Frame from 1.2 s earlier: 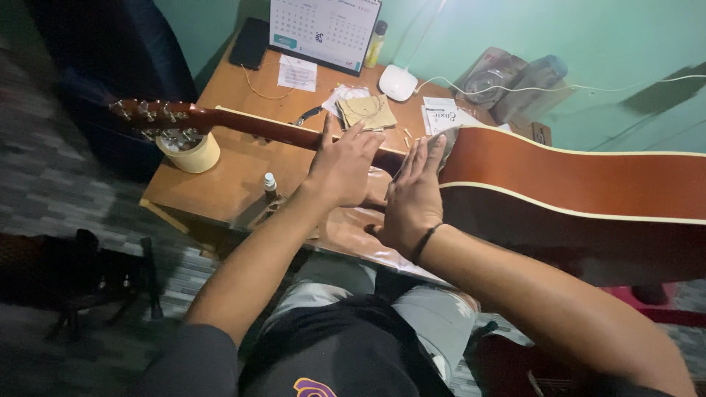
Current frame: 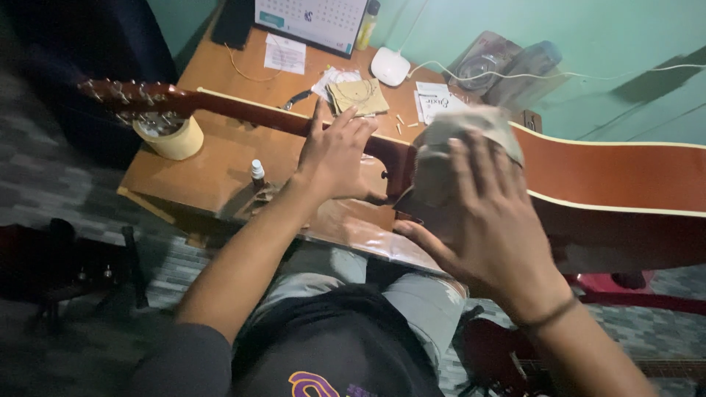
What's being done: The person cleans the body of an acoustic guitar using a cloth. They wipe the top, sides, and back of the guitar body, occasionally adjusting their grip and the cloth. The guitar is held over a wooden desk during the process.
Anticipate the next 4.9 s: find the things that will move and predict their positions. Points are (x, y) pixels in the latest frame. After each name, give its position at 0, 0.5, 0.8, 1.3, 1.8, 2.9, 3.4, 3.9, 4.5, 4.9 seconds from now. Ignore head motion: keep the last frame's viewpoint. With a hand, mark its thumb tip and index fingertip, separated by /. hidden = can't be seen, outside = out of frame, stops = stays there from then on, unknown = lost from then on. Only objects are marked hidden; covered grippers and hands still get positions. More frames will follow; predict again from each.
grey cleaning cloth: (463, 154) (467, 139) (530, 145) (501, 150) (505, 153) (524, 146) (541, 148) (516, 146) (592, 166) (617, 163)
brown acoustic guitar: (535, 198) (532, 198) (513, 190) (530, 193) (537, 193) (565, 197) (580, 201) (573, 200) (576, 201) (583, 196)
left hand: (384, 190)/(374, 123) (385, 191)/(374, 126) (391, 200)/(376, 127) (389, 200)/(376, 128) (387, 199)/(380, 127) (447, 192)/(460, 113) (452, 192)/(461, 110) (440, 184)/(461, 108) (453, 191)/(463, 111) (531, 212)/(545, 116)
right hand: (401, 227)/(456, 137) (389, 211)/(433, 126) (464, 203)/(506, 120) (452, 221)/(497, 137) (444, 236)/(477, 142) (472, 234)/(497, 144) (472, 234)/(511, 134) (453, 243)/(473, 144) (499, 225)/(568, 163) (493, 223)/(579, 140)

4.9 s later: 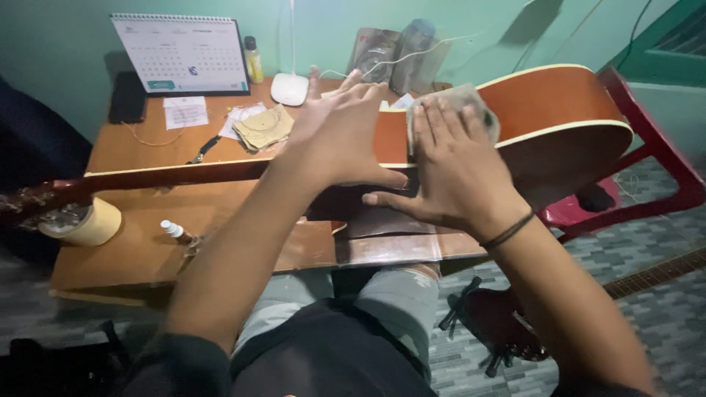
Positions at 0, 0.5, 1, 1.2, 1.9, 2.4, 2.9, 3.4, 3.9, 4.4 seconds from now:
grey cleaning cloth: (452, 116) (484, 98) (473, 106) (441, 119) (458, 113) (569, 76) (616, 94) (641, 83) (634, 81) (642, 80)
brown acoustic guitar: (441, 154) (432, 155) (428, 158) (424, 161) (430, 161) (442, 154) (461, 150) (479, 140) (502, 129) (503, 135)
left hand: (403, 185)/(384, 95) (408, 186)/(381, 123) (408, 183)/(380, 118) (408, 184)/(384, 114) (409, 183)/(386, 118) (492, 179)/(448, 97) (545, 161)/(505, 72) (547, 155)/(516, 63) (617, 132)/(570, 76) (602, 143)/(550, 76)
right hand: (373, 208)/(420, 106) (396, 202)/(444, 90) (396, 186)/(435, 99) (392, 220)/(413, 129) (403, 208)/(429, 127) (568, 92)/(586, 57) (645, 142)/(603, 84) (699, 121)/(615, 80) (658, 144)/(617, 84) (684, 140)/(623, 79)

